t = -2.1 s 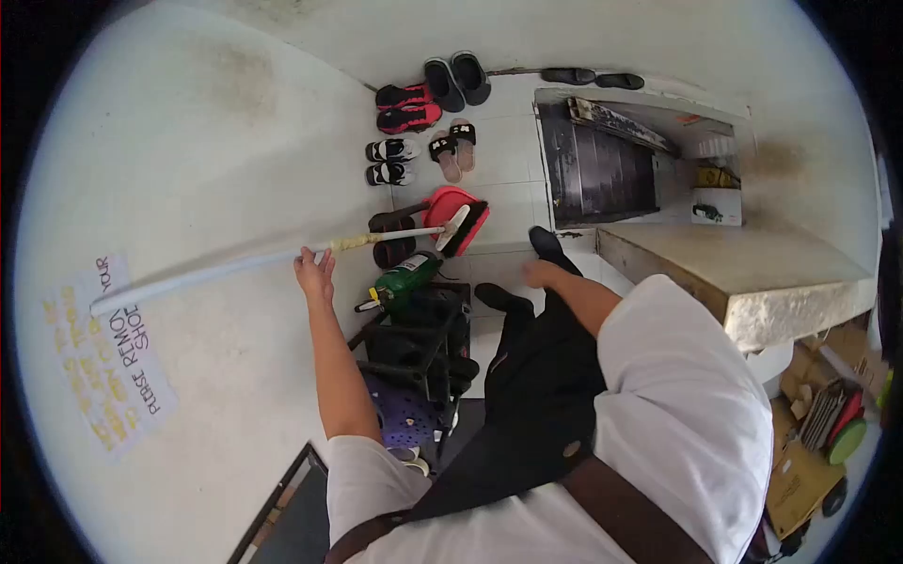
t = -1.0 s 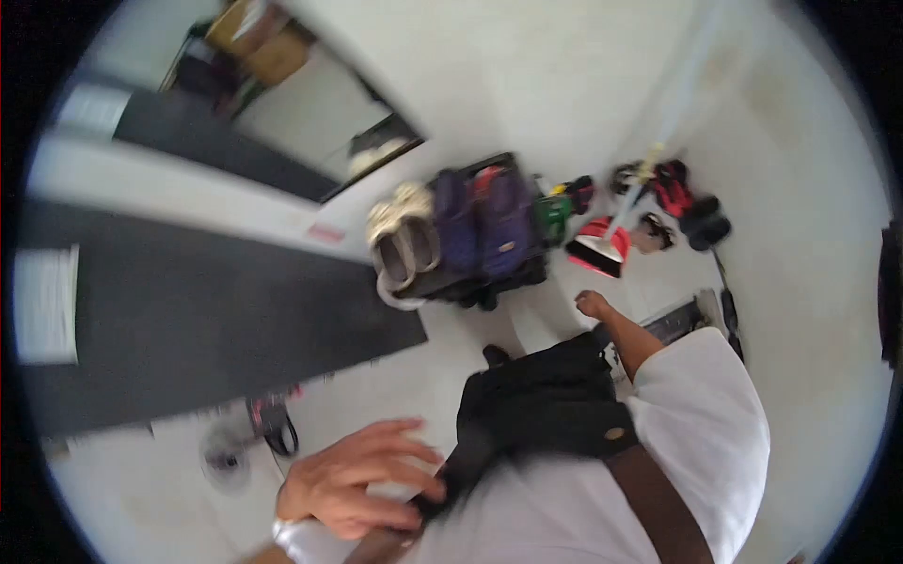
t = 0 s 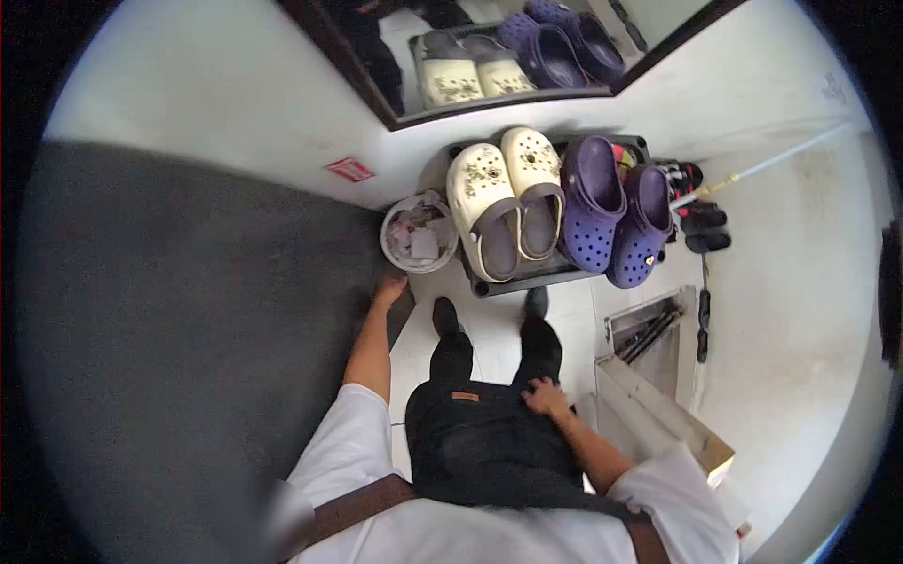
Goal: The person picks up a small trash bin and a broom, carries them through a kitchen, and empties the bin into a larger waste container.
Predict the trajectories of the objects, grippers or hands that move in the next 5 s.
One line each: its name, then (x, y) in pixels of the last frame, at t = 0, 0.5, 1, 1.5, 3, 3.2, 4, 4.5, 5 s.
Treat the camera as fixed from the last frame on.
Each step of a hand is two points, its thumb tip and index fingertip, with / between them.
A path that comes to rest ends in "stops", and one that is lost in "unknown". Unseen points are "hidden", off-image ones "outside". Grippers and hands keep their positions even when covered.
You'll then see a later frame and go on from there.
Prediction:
small white trash bin: (419, 234) (419, 234) (419, 234) (419, 232) (483, 328) (494, 318) stops
left hand: (404, 277)/(395, 278) (449, 209)/(451, 196) (427, 220)/(425, 221) (407, 247)/(397, 251) (478, 360)/(472, 351) (483, 338)/(478, 328) (466, 288)/(462, 281) (487, 280)/(484, 274) (490, 278)/(488, 273)
right hand: (523, 393)/(531, 381) (489, 371)/(495, 366) (475, 367)/(481, 363) (471, 366)/(478, 362) (525, 421)/(530, 411) (520, 377)/(525, 365) (505, 328)/(505, 327) (512, 331)/(513, 325) (513, 323)/(512, 318)

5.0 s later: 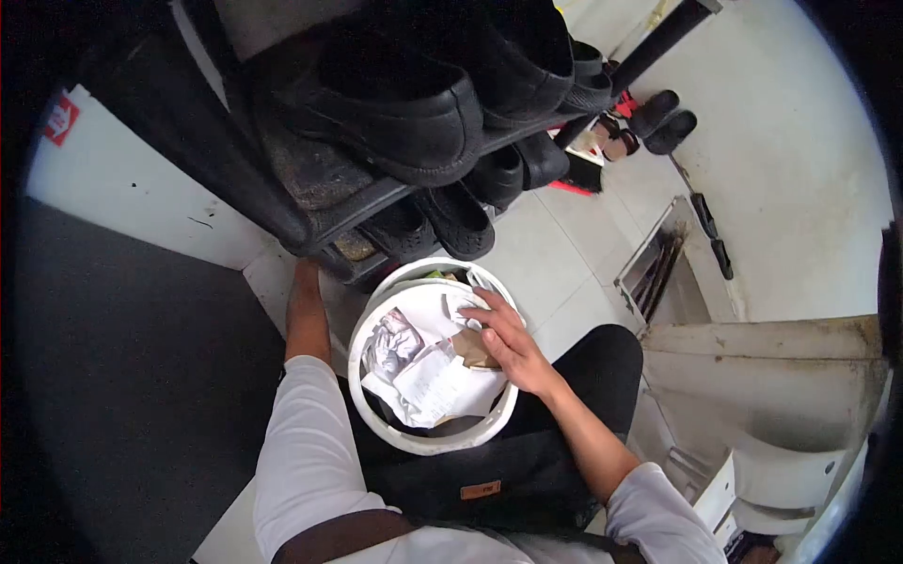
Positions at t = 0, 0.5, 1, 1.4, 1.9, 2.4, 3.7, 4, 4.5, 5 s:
small white trash bin: (435, 360) (448, 358) (448, 358) (666, 388) (631, 377) (607, 395) (673, 389) (689, 402) (685, 505) (469, 372)
orange and silver wrapper: hidden hidden (515, 273) (463, 348) (476, 346) stops
small foil scrap: hidden hidden (487, 354) (635, 400) (643, 412) hidden hidden hidden hidden hidden
black rubber shoe: (508, 59) (508, 59) (508, 59) (508, 59) (508, 59) (508, 59) (508, 59) (508, 59) (508, 59) (565, 55)
left hand: (350, 244)/(347, 238) (389, 259)/(380, 261) (530, 387)/(501, 367) (665, 425)/(667, 404) (609, 380)/(583, 351) (561, 363)/(548, 348) (665, 347)/(638, 341) (691, 367)/(669, 355) (698, 490)/(658, 463) unknown
right hand: (484, 332)/(468, 314) (591, 279)/(583, 269) (683, 331)/(673, 314) (662, 354)/(660, 327) (644, 322)/(640, 296) (650, 353)/(644, 328) (702, 325)/(690, 313) (715, 287)/(706, 280) unknown

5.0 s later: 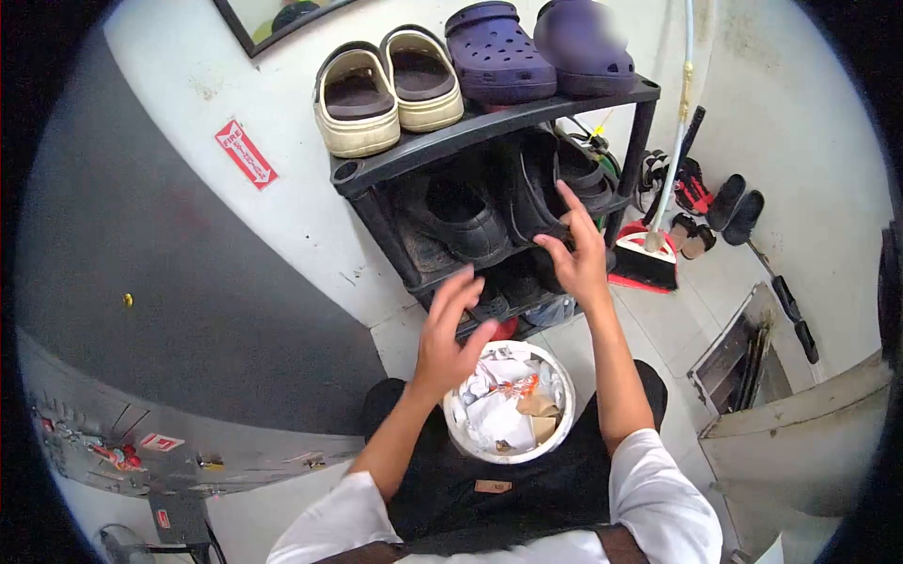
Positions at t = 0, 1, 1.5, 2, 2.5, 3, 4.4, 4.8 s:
black rubber shoe: (460, 216) (552, 172) (434, 218) stops
black rubber shoe: (538, 183) (521, 196) (495, 205) (498, 217) (491, 191) (486, 200) (490, 207) (490, 207)
black clog: hidden (647, 175) (601, 155) (580, 184) (551, 153) (566, 156) (542, 179) (542, 179)
left hand: (487, 321)/(480, 283) (599, 234)/(597, 176) (549, 268)/(539, 225) (551, 297)/(549, 251) (522, 196)/(491, 187) (539, 216)/(512, 202) (582, 290)/(580, 264) (589, 294)/(581, 285)
right hand: (540, 234)/(563, 226) (645, 189)/(640, 171) (607, 184)/(609, 178) (588, 220)/(588, 216) (554, 194)/(555, 188) (582, 209)/(585, 166) (624, 274)/(636, 255) (660, 259)/(667, 259)

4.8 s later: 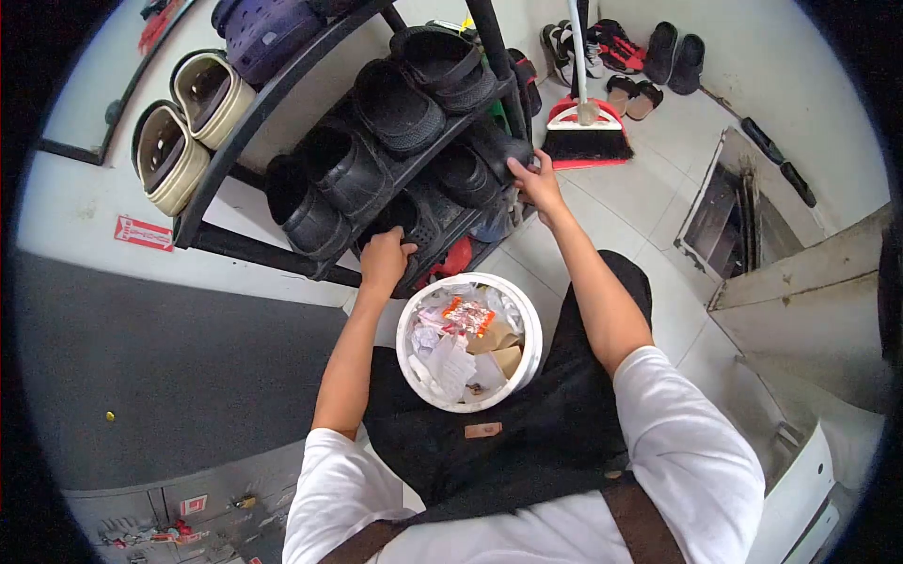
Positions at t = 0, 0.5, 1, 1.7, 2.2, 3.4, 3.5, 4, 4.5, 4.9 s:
small white trash bin: (468, 341) (468, 341) (468, 341) (427, 332) (394, 310) (372, 350) (370, 351) (368, 366) (381, 355) (376, 354)
black slip-on shoe: (502, 147) (504, 147) (493, 158) (486, 163) stops
left hand: (418, 248)/(404, 241) (486, 200)/(470, 187) (480, 206)/(467, 178) (385, 322)/(385, 314) (356, 305)/(357, 299) (330, 354)/(334, 350) (326, 355)/(331, 349) (312, 365)/(318, 358) (331, 347)/(337, 342) (331, 347)/(337, 337)
right hand: (509, 161)/(534, 152) (503, 170)/(523, 155) (497, 171)/(506, 143) (430, 267)/(451, 258) (430, 285)/(444, 277) (404, 322)/(414, 304) (406, 321)/(415, 302) (406, 329)/(407, 314) (415, 320)/(425, 305) (404, 320)/(415, 309)

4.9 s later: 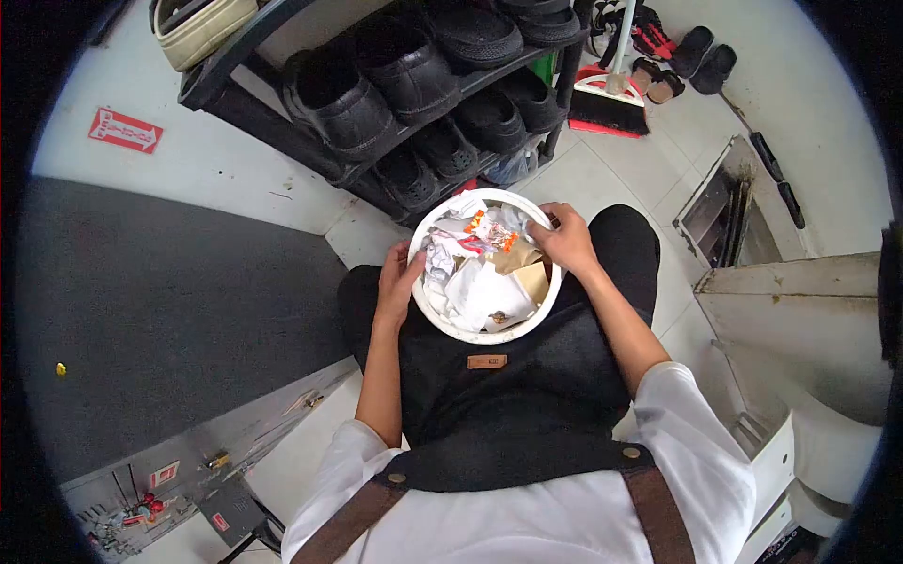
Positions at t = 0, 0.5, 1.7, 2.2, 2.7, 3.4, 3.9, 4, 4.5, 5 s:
small white trash bin: (484, 266) (487, 267) (509, 240) (515, 194) hidden hidden hidden hidden hidden hidden
left hand: (420, 252)/(415, 243) (415, 240)/(427, 237) (467, 229)/(456, 229) (473, 168)/(460, 172) unknown
right hand: (533, 225)/(540, 215) (536, 224)/(539, 206) (563, 212)/(565, 217) (567, 164)/(574, 170) unknown

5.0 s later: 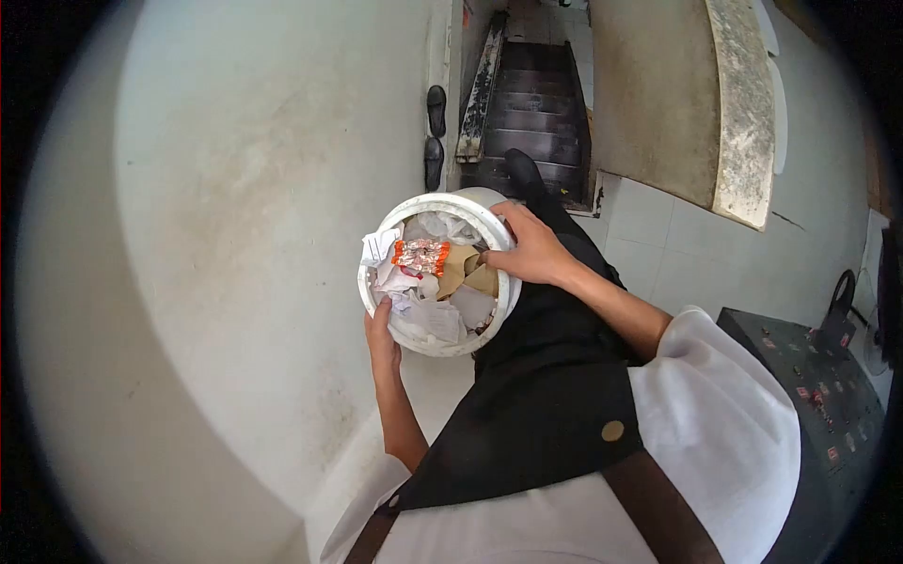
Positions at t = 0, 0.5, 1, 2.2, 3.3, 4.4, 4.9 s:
small white trash bin: (439, 272) (447, 296) (390, 291) (583, 252) (692, 223) stops
small yellow scrap: hidden hidden hidden hidden (617, 201) hidden (657, 304)
left hand: (385, 299)/(385, 286) (397, 335)/(394, 309) (338, 319)/(339, 303) (479, 307)/(485, 277) (518, 217)/(518, 205) (513, 210)/(515, 205) (519, 241)/(525, 234)
right hand: (491, 256)/(493, 215) (498, 288)/(506, 255) (397, 292)/(405, 253) (603, 330)/(621, 304) (618, 269)/(622, 270) (598, 223)/(602, 221) (653, 308)/(658, 310)

